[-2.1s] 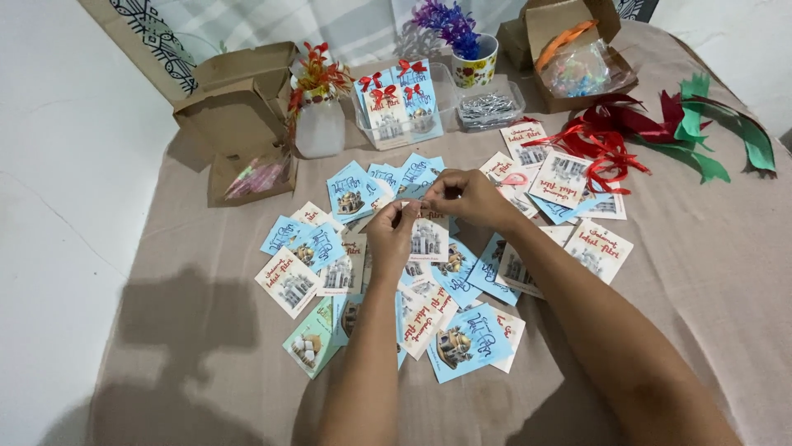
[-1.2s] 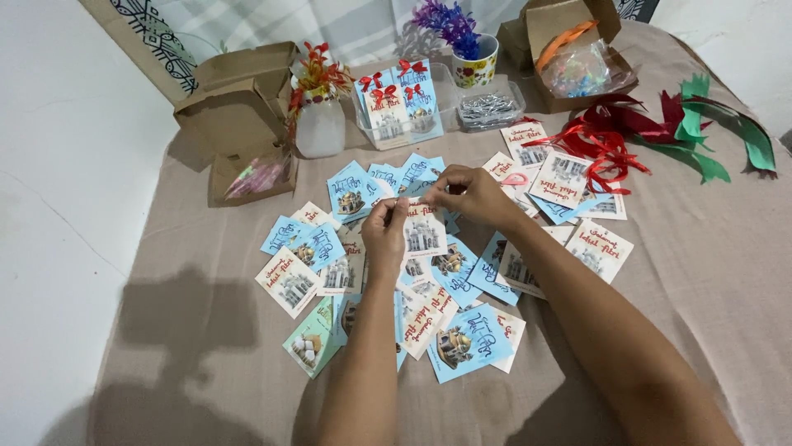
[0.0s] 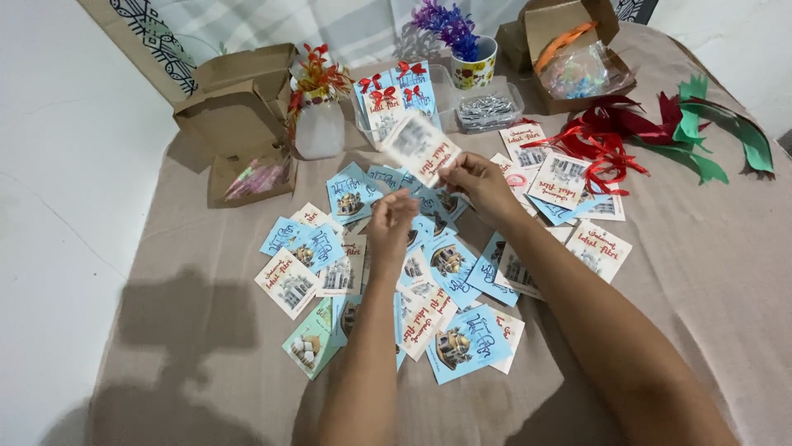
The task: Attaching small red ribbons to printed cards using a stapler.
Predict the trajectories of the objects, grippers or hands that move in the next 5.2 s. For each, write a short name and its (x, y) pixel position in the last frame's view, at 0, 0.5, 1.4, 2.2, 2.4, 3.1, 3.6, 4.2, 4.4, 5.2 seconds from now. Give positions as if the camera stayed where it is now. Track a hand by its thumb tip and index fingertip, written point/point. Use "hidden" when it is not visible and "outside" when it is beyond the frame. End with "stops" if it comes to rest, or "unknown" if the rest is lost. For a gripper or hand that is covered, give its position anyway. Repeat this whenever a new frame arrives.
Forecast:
cream greeting card with red lettering: (420, 147) (400, 174) (395, 168) (391, 173) (392, 173) (393, 171) (388, 170) (396, 171) (396, 173) (392, 175)
thin pink tape roll: (514, 180) (514, 180) hidden hidden hidden hidden (447, 211) (430, 217) stops
left hand: (418, 198)/(409, 195) (419, 203)/(418, 200) (414, 205)/(418, 211) (411, 200)/(416, 206) (410, 202)/(415, 207) (412, 204)/(418, 212) (413, 199)/(419, 211) (413, 205)/(415, 206) stops
right hand: (442, 174)/(443, 173) (419, 202)/(416, 201) (505, 183)/(504, 172) (498, 201)/(499, 180) (499, 199)/(501, 180) (500, 186)/(501, 168) (443, 215)/(434, 206) (420, 221)/(420, 215) stops

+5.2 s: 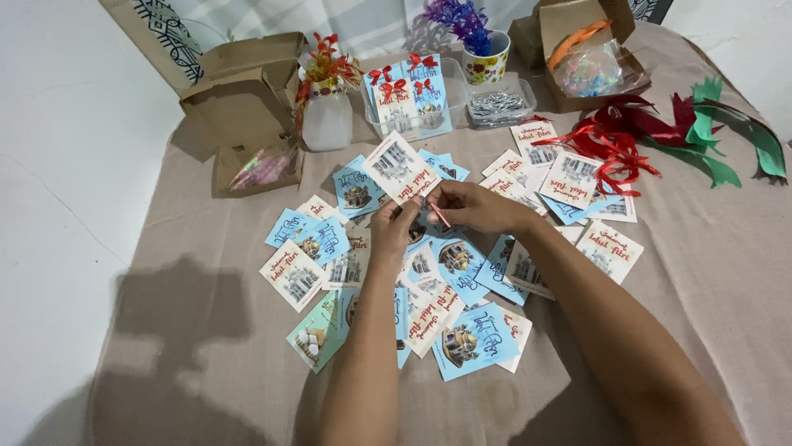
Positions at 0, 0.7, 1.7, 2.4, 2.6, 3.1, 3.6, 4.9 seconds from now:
cream greeting card with red lettering: (401, 170) (399, 170) (391, 169) (396, 170) (398, 169) (400, 171) (405, 174) (430, 231)
thin pink tape roll: (439, 214) (439, 215) (481, 179) (497, 179) (502, 179) (515, 179) stops
right hand: (428, 219)/(428, 214) (428, 219)/(425, 212) (479, 179)/(483, 161) (508, 180)/(502, 169) (467, 178)/(463, 166) (422, 189)/(429, 199) (428, 194)/(433, 206) (439, 205)/(439, 204)

